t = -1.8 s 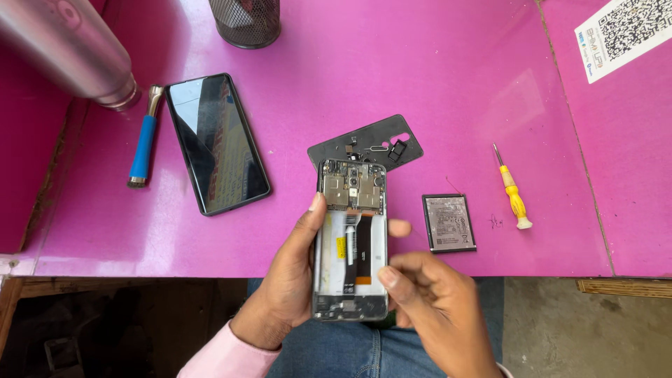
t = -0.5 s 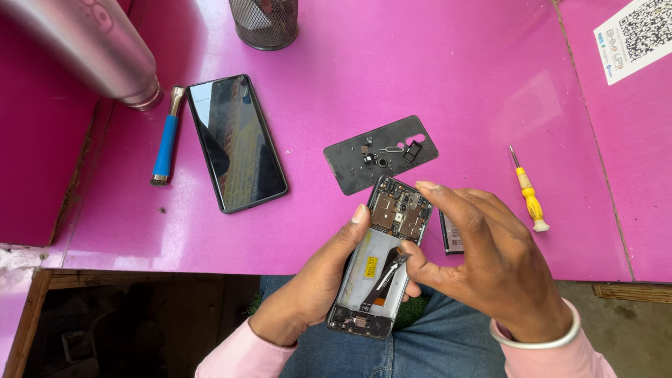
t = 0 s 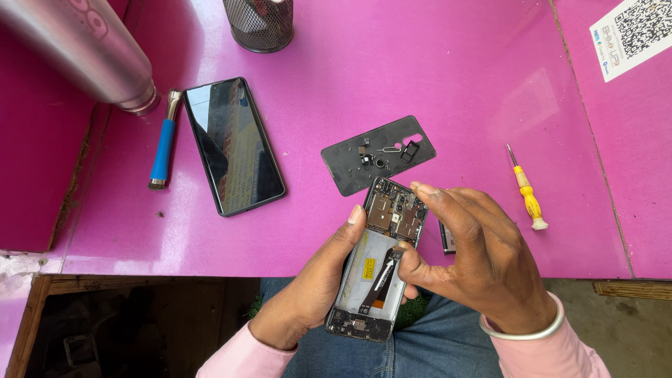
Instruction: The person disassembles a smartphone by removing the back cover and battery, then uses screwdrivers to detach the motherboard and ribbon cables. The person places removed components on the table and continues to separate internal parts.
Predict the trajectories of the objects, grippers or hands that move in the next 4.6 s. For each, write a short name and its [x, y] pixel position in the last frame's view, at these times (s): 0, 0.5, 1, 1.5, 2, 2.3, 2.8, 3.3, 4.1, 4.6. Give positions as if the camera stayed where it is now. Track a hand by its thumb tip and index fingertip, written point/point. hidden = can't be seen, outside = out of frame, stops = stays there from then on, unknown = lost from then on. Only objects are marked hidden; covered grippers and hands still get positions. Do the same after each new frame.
yellow screwdriver: [525, 189] [525, 189] [525, 189] [525, 189] [525, 189] [525, 189] [525, 189] [525, 189] [533, 190] [580, 240]
phone motherboard: [395, 211] [395, 215] [388, 211] stops
left hand: [349, 209]/[408, 240] [343, 213]/[412, 228] [336, 213]/[394, 219] [351, 227]/[401, 232] [364, 244]/[396, 225] [376, 253]/[399, 226] [375, 262]/[389, 227] [383, 265]/[393, 228] [387, 262]/[401, 223] [385, 263]/[401, 223]
right hand: [396, 247]/[432, 191] [405, 255]/[461, 178] [403, 268]/[416, 232] [404, 278]/[419, 263] [394, 269]/[400, 252] [388, 292]/[393, 277] [388, 307]/[391, 293] [420, 286]/[432, 269] [530, 205]/[549, 200] [592, 242]/[612, 217]

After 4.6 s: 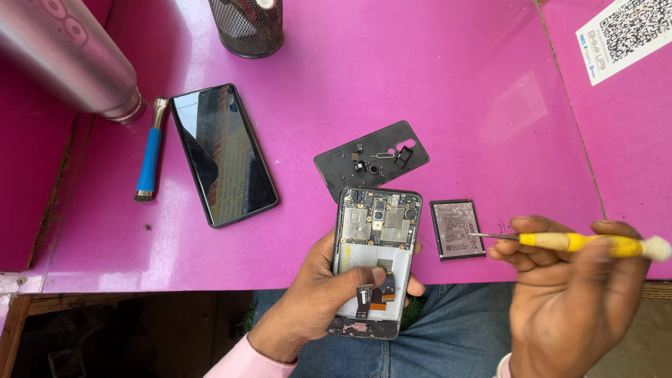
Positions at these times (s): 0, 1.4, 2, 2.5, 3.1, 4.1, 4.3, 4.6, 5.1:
opened smartphone chassis: [374, 264] [369, 261] [370, 261] [387, 269] [386, 267] [383, 271] [383, 271] [383, 271] [388, 269]
yellow screwdriver: [572, 243] [446, 308] [443, 307] [496, 299] [523, 281] [534, 247] [533, 236] [535, 238] [530, 272]
phone motherboard: [378, 218] [373, 205] [373, 204] [395, 222] [395, 222] [393, 224] [392, 223] [393, 224] [399, 224]
left hand: [381, 270]/[396, 228] [376, 252]/[383, 200] [377, 251]/[386, 203] [383, 267]/[395, 214] [385, 263]/[396, 217] [384, 262]/[399, 221] [385, 262]/[399, 220] [385, 264]/[399, 221] [390, 268]/[401, 224]
right hand: [585, 244]/[603, 220] [413, 288]/[427, 286] [415, 286]/[426, 290] [462, 280]/[510, 276] [477, 257]/[539, 257] [486, 235]/[533, 225] [494, 229]/[534, 212] [491, 235]/[534, 222] [473, 251]/[532, 236]

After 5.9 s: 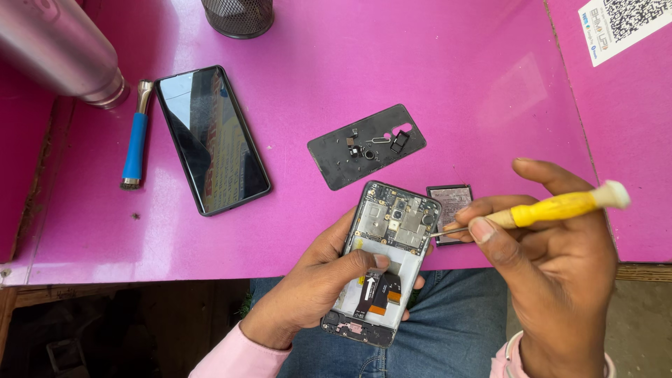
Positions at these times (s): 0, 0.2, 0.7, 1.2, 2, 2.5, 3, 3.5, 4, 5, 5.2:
opened smartphone chassis: [382, 264] [379, 259] [377, 255] [378, 255] [378, 255] [386, 256] [392, 259] [396, 263] [394, 264] stops
yellow screwdriver: [528, 215] [516, 286] [436, 310] [440, 308] [439, 309] [442, 308] [446, 311] [447, 315] [448, 319] [453, 320] [454, 318]
phone motherboard: [396, 218] [390, 208] [382, 200] [384, 202] [385, 203] [390, 208] [393, 213] [397, 219] stops
left hand: [381, 259]/[399, 212] [369, 246]/[384, 193] [369, 240]/[381, 188] [368, 246]/[382, 190] [376, 233]/[390, 197] [384, 240]/[386, 213] [387, 247]/[390, 223] [388, 253]/[392, 228] [384, 253]/[389, 232] [389, 251]/[393, 233] [384, 255]/[389, 234]
right hand: [484, 226]/[520, 170] [460, 273]/[509, 240] [407, 291]/[421, 297] [414, 300]/[421, 304] [412, 305]/[416, 310] [414, 308]/[423, 312] [449, 322]/[447, 283] [445, 323]/[449, 293] [442, 324]/[443, 292] [429, 329]/[437, 316] [433, 327]/[441, 316]

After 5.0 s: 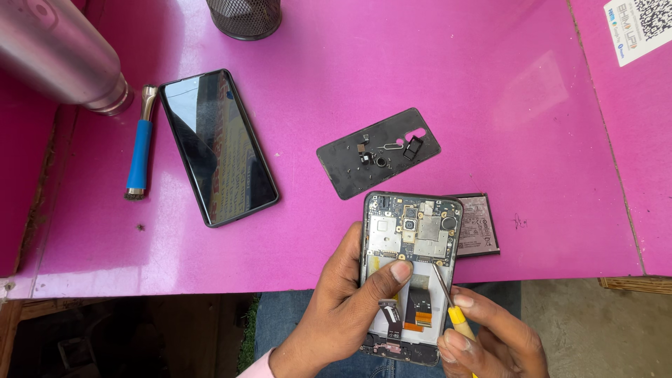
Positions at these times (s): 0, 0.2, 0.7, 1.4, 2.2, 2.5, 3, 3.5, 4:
opened smartphone chassis: [408, 277] [405, 279] [418, 292] [412, 283] [413, 262] [414, 260] [418, 260] stops
yellow screwdriver: [466, 334] [468, 332] [508, 320] [507, 293] [565, 295] [554, 169] [497, 145] [549, 238] [565, 230]
phone motherboard: [410, 228] [405, 227] [396, 248] [395, 245] [422, 270] [466, 130] [419, 139] [421, 145] [421, 145]
left hand: [401, 261]/[405, 242] [395, 265]/[400, 243] [399, 282]/[406, 246] [404, 272]/[404, 239] [407, 251]/[407, 235] [410, 251]/[406, 228] [414, 260]/[411, 227] [400, 276]/[412, 216] [394, 276]/[408, 215]
right hand: [440, 341]/[450, 330] [445, 340]/[455, 329] [500, 329]/[514, 312] [425, 291]/[479, 273] [472, 281]/[542, 273] [491, 158]/[537, 151] [449, 139]/[479, 127] [496, 227]/[534, 217] [529, 208]/[548, 218]

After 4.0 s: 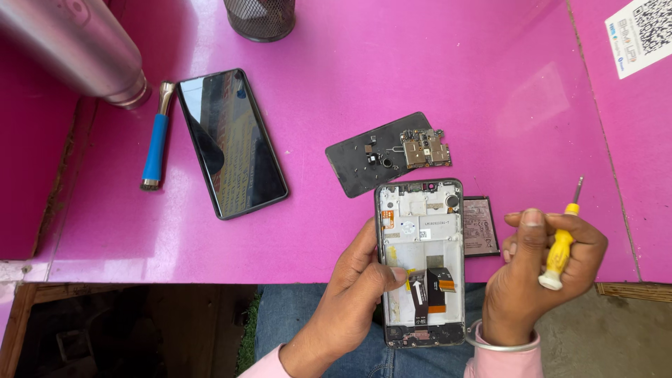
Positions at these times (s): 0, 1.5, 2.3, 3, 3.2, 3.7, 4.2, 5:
opened smartphone chassis: [422, 264] [382, 258] [393, 264] [401, 289] [407, 290] [411, 289] [413, 288] [406, 266]
left hand: [396, 275]/[411, 216] [325, 214]/[428, 222] [331, 232]/[429, 238] [329, 229]/[444, 284] [336, 232]/[449, 283] [342, 234]/[449, 277] [347, 231]/[447, 271] [359, 254]/[436, 238]

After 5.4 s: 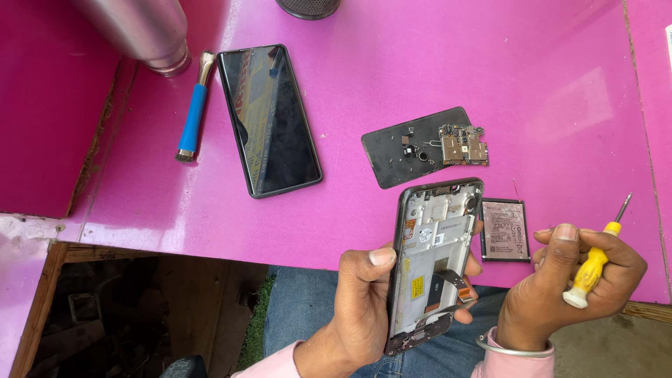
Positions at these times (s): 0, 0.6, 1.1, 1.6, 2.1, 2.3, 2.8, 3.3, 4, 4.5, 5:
opened smartphone chassis: [430, 266] [426, 263] [420, 258] [402, 238] [398, 220] [383, 228] stops
yellow screwdriver: [600, 251] [599, 252] [597, 252] [549, 302] [492, 259] [476, 244] [526, 238] [536, 225] [519, 234] [588, 214] [606, 237]
left hand: [382, 248]/[464, 241] [374, 241]/[460, 232] [366, 218]/[458, 216] [346, 202]/[423, 187] [300, 185]/[381, 153] [384, 238]/[351, 157] [381, 276]/[343, 178] [382, 272]/[352, 183] [384, 274]/[355, 193] [385, 274]/[354, 195] [377, 270]/[350, 194]
right hand: [564, 230]/[583, 243] [564, 232]/[583, 242] [564, 231]/[584, 241] [504, 295]/[531, 281] [418, 290]/[472, 245] [417, 287]/[457, 235] [465, 250]/[523, 210] [511, 227]/[638, 234] [497, 234]/[593, 230] [573, 215]/[601, 230] [603, 237]/outside

